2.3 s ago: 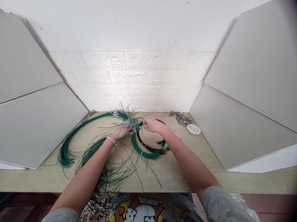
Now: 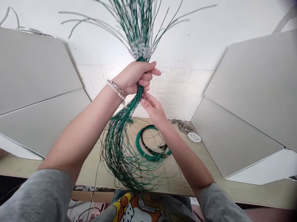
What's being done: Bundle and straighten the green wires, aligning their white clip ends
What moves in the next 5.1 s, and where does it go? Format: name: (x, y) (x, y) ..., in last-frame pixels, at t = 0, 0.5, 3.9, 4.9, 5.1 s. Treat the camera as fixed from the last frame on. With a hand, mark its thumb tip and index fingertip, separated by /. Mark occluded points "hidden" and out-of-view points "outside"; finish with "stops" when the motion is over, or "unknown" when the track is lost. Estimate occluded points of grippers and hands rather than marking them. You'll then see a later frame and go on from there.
bundle of green wires with white clips and splayed ends: (133, 105) (152, 96) (166, 73) (145, 81) (150, 69)
left hand: (153, 64)/(157, 74) (164, 32)/(173, 45) (162, 2)/outside (129, 30)/(135, 29) (132, 9)/(134, 7)
right hand: (141, 99)/(137, 93) (149, 106)/(146, 103) (164, 77)/(149, 79) (176, 142)/(169, 138) unknown

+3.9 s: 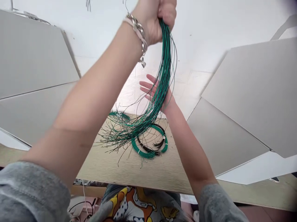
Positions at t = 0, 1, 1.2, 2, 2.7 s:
bundle of green wires with white clips and splayed ends: (165, 71) (144, 77) (150, 66) (167, 109) (145, 135)
left hand: outside (130, 23)/(137, 23) (134, 2)/outside (203, 29)/(201, 49) (157, 102)/(156, 109)
right hand: (162, 74)/(148, 76) (170, 141)/(164, 136) unknown

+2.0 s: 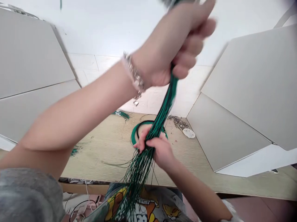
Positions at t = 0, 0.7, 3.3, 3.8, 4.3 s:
bundle of green wires with white clips and splayed ends: (166, 106) (145, 133) (135, 149) (134, 154) (134, 149)
left hand: (204, 16)/(202, 38) (156, 99)/(155, 107) (146, 128)/(142, 135) (147, 128)/(144, 135) (142, 125)/(139, 133)
right hand: (146, 143)/(143, 137) (165, 144)/(156, 140) unknown

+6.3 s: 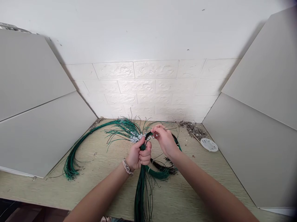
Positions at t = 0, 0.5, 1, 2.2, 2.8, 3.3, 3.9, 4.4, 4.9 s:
left hand: (144, 138)/(147, 150) (146, 138)/(148, 151) (146, 138)/(149, 151) (147, 145)/(147, 151) (149, 147)/(151, 149) (149, 147)/(152, 149) (149, 150)/(156, 150) (149, 149)/(156, 150) (148, 147)/(153, 149)
right hand: (154, 127)/(155, 131) (149, 128)/(149, 127) (149, 130)/(151, 129) (150, 130)/(150, 131) (152, 128)/(151, 134) (149, 130)/(149, 133) (147, 132)/(149, 132) (147, 135)/(149, 136) unknown

